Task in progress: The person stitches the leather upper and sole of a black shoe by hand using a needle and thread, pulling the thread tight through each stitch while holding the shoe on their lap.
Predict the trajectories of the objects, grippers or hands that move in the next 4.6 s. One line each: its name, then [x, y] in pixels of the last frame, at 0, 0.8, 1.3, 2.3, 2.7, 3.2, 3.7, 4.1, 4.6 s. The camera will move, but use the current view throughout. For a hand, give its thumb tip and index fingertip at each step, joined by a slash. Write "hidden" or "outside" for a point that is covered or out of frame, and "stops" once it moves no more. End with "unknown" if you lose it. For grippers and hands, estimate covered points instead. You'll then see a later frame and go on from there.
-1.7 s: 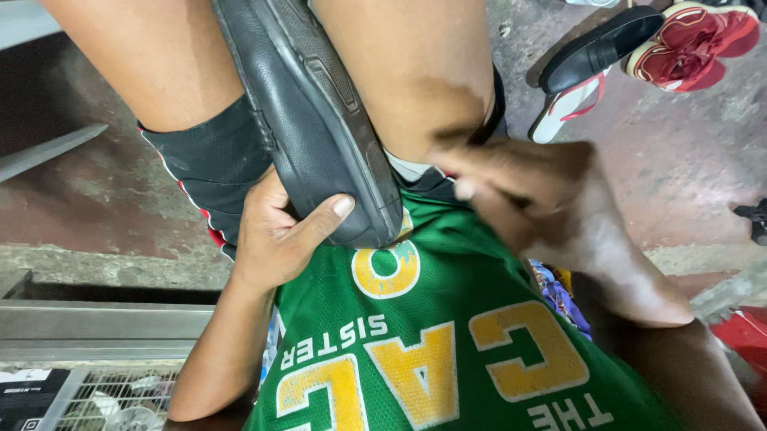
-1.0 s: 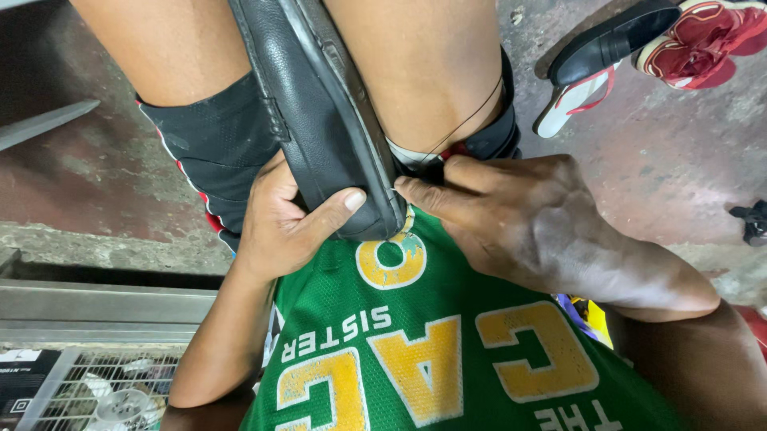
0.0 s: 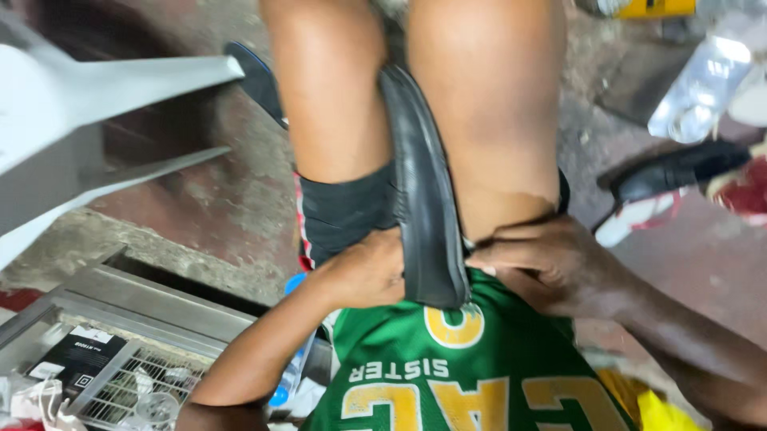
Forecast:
black leather loafer: [425, 192] [439, 238] [434, 240] [436, 241] [438, 241] [427, 209] [434, 209] [431, 200] [431, 191]
wooden-handled stitching awl: [482, 251] [505, 289] [497, 289] [481, 291] [484, 285] [500, 285] [517, 285] [520, 302] [562, 291]
black sewing thread: [521, 224] [521, 224] [521, 224] [521, 224] [521, 224] [512, 246] [502, 269] [493, 289] [507, 287]
left hand: [413, 280]/[438, 251] [374, 280]/[384, 280] [421, 304]/[418, 298] [433, 299]/[448, 293] [433, 303]/[436, 307] [432, 289]/[446, 286] [456, 309]/[445, 293] [479, 291]/[487, 283] [456, 293]/[493, 252]
right hand: [495, 265]/[471, 260] [485, 298]/[488, 294] [493, 296]/[483, 293] [489, 309]/[479, 297] [493, 304]/[487, 292] [481, 284]/[513, 285] [515, 284]/[546, 283] [491, 321]/[519, 302] [531, 301]/[532, 299]

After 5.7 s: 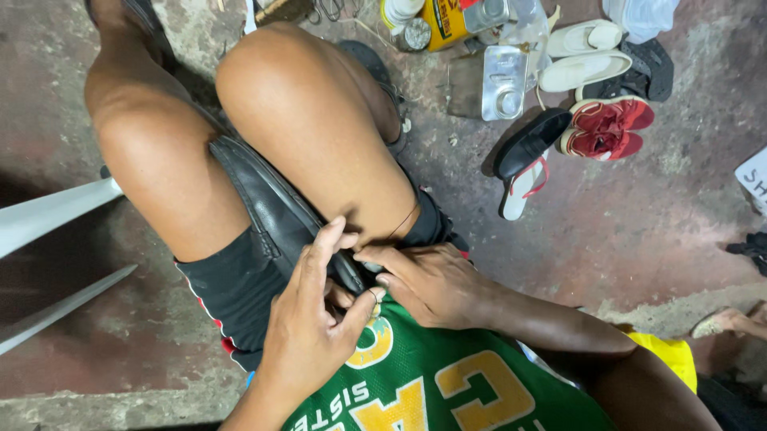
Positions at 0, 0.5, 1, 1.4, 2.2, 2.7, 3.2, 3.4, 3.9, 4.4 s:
black leather loafer: [285, 213] [304, 218] [296, 245] [302, 242] [308, 249] [317, 251] [330, 259] [333, 257] [322, 252] [266, 252]
wooden-handled stitching awl: [374, 266] [400, 277] [374, 278] [381, 280] [382, 281] [416, 268] [386, 275] [391, 270] [397, 256] [416, 215]
black sewing thread: [381, 239] [388, 240] [407, 231] [405, 231] [420, 232] [433, 233] stops
left hand: [375, 297]/[333, 217] [332, 307]/[337, 277] [315, 298]/[306, 307] [226, 325]/[226, 349] [325, 304]/[325, 304] [327, 308]/[333, 290] [356, 309]/[359, 310] [357, 309]/[357, 318] [367, 309]/[335, 290] [294, 312]/[284, 265]
right hand: [386, 280]/[363, 250] [403, 274]/[368, 250] [351, 334]/[338, 245] [352, 329]/[337, 245] [374, 325]/[371, 275] [403, 257]/[403, 275] [363, 286]/[383, 293] [368, 284]/[387, 293] [385, 249]/[385, 274] [410, 206]/[387, 200]

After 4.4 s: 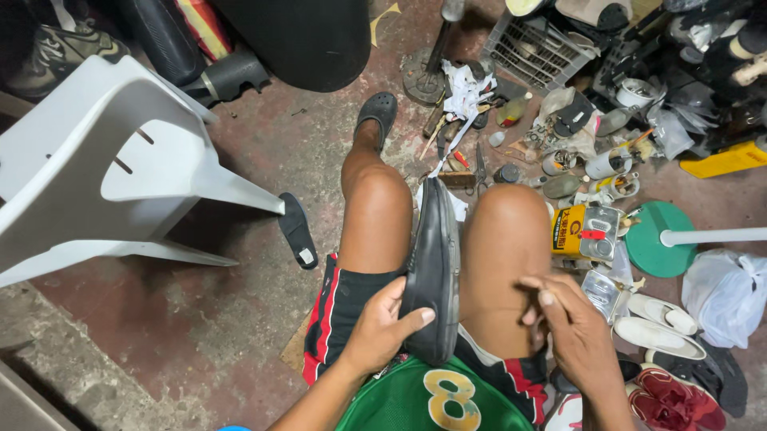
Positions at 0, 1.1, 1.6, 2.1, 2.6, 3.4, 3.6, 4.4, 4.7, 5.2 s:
black leather loafer: [434, 269] [432, 267] [422, 254] [424, 260] [433, 260] [410, 229] [427, 254] [465, 220] [458, 226] [445, 232]
wooden-handled stitching awl: [542, 305] [616, 154] [600, 144] [579, 142] [536, 175] [527, 140] [556, 147] [537, 298] [482, 285] [475, 279]
left hand: [429, 318]/[434, 286] [403, 305]/[419, 272] [392, 295]/[407, 259] [394, 296]/[408, 260] [403, 289]/[415, 256] [374, 280]/[385, 246] [385, 286]/[400, 262] [425, 259]/[441, 227] [421, 261]/[434, 227] [428, 274]/[431, 255]
right hand: [543, 296]/[522, 286] [591, 163]/[623, 117] [582, 156]/[610, 121] [556, 127]/[609, 100] [532, 182]/[520, 174] [549, 174]/[549, 158] [556, 171]/[557, 152] [528, 290]/[522, 272] [490, 296]/[476, 274] [492, 302]/[479, 279]

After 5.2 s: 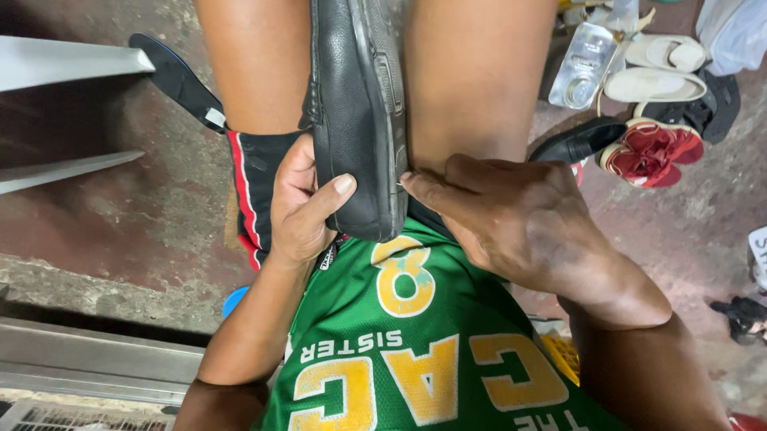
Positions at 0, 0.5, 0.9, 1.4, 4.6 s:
black leather loafer: [357, 108] [374, 146] [367, 156] [371, 155] [375, 173]
wooden-handled stitching awl: [410, 184] [423, 209] [418, 219] [420, 232] [448, 218]
black sewing thread: [587, 213] [587, 213] [426, 188] [428, 190] [446, 178]
left hand: [348, 181]/[346, 151] [372, 223]/[379, 176] [373, 249]/[396, 213] [361, 251]/[393, 205] [326, 213]/[341, 199]
right hand: [439, 210]/[414, 185] [448, 211]/[419, 200] [436, 215]/[416, 213] [428, 226]/[421, 227] outside

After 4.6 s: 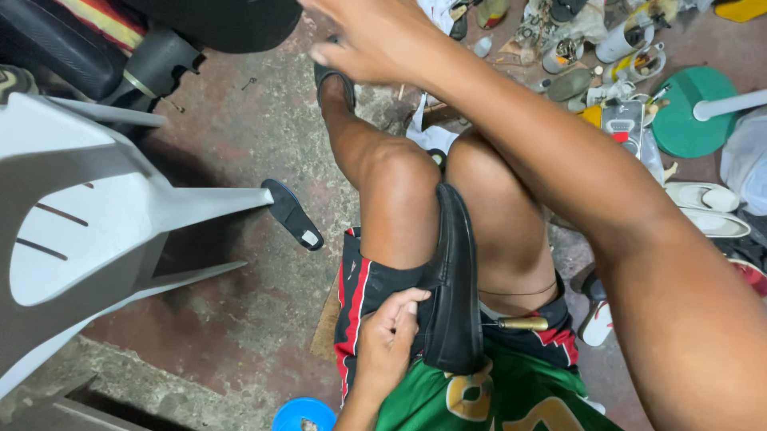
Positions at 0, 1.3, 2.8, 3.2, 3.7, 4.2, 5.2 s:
black leather loafer: [453, 281] [445, 296] [439, 275] [443, 277] [439, 273] stops
wooden-handled stitching awl: [515, 323] [504, 341] [489, 328] [496, 327] [487, 327] stops
black sewing thread: [521, 293] [505, 296] [490, 307] [494, 304] [481, 297] [482, 296] [487, 295]
left hand: [412, 311]/[424, 301] [437, 337]/[440, 346] [439, 326]/[444, 324] [427, 317]/[447, 318] [444, 328]/[449, 330] [445, 327]/[451, 326] [447, 326]/[453, 323]
right hand: [358, 75]/[341, 31] [513, 353]/[512, 347] [485, 335]/[510, 332] [505, 336]/[494, 334] [487, 338]/[491, 323] [487, 333]/[505, 325] [480, 335]/[498, 326]

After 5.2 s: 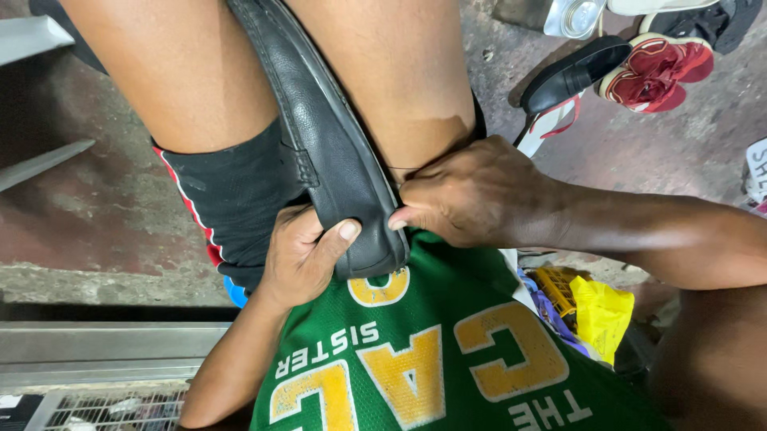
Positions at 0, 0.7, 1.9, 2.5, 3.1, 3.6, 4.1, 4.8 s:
black leather loafer: [330, 138] [326, 139] [329, 139] [324, 114] [324, 107] [319, 104] [314, 109] [312, 94]
wooden-handled stitching awl: [405, 213] [433, 199] [445, 197] [419, 213] [458, 212] [422, 205] [420, 213] [416, 225]
black sewing thread: [405, 168] [406, 157] [414, 178] [426, 170] [407, 159] [412, 189] [407, 169] [406, 217]
left hand: [353, 221]/[365, 213] [341, 218]/[356, 210] [339, 228]/[309, 217] [401, 195]/[392, 187] [329, 186]/[339, 150] [421, 250]/[402, 148] [419, 251]/[390, 143] [396, 238]/[378, 165]
right hand: [398, 226]/[424, 207] [430, 196]/[415, 223] [453, 200]/[475, 186] [432, 256]/[441, 240] [427, 234]/[428, 234] [401, 200]/[416, 189] unknown

